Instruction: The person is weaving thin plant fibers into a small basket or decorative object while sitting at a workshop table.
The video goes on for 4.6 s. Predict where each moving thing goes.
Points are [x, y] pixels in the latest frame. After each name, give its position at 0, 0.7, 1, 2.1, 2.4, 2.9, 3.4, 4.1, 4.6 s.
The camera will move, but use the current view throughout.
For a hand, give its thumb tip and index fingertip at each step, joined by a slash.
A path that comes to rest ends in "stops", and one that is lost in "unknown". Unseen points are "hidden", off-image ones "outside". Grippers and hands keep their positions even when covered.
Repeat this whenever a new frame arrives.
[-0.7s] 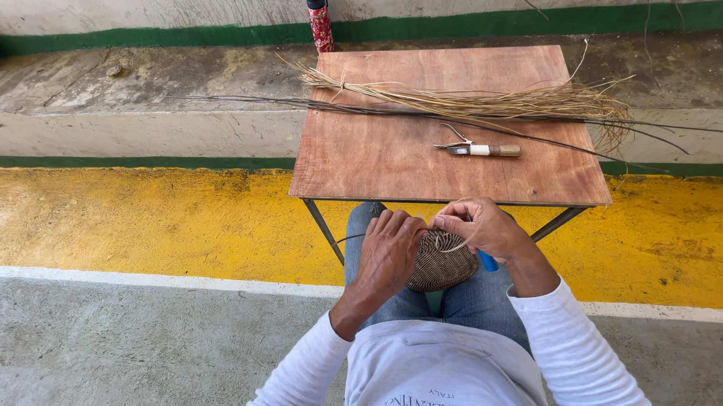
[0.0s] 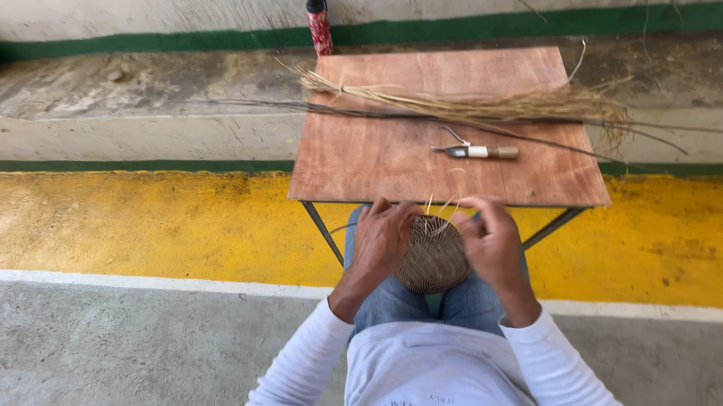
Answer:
thin pale fiber strand: [442, 210] [427, 210] [424, 189] [423, 148] [443, 149] [446, 151] [449, 155] [395, 264] [425, 260]
blue-handled awl: [478, 218] hidden hidden hidden hidden hidden hidden [429, 328] hidden
left hand: [415, 219]/[420, 213] [407, 221]/[425, 207] [406, 221]/[422, 204] [397, 207]/[396, 200] [408, 211]/[411, 207] [405, 211]/[421, 198] [409, 214]/[422, 197] [400, 208]/[412, 196] [406, 219]/[409, 201]
right hand: [462, 208]/[469, 194] [425, 199]/[426, 197] [423, 228]/[420, 221] [437, 233]/[428, 221] [425, 205]/[425, 199] [433, 204]/[438, 198] [422, 231]/[427, 222] [387, 356]/[380, 353] [420, 196]/[417, 184]

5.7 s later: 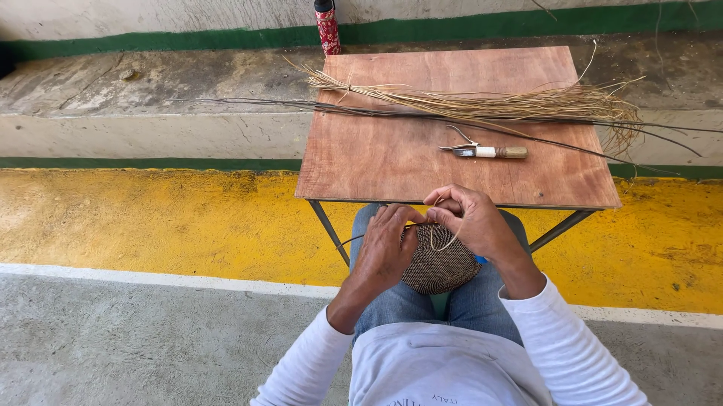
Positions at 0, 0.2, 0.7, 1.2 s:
thin pale fiber strand: [443, 246] [453, 240] [448, 238] [430, 211]
right hand: [431, 211]/[429, 203] [432, 214]/[428, 203] [428, 220]/[425, 202] [454, 208]/[462, 194]

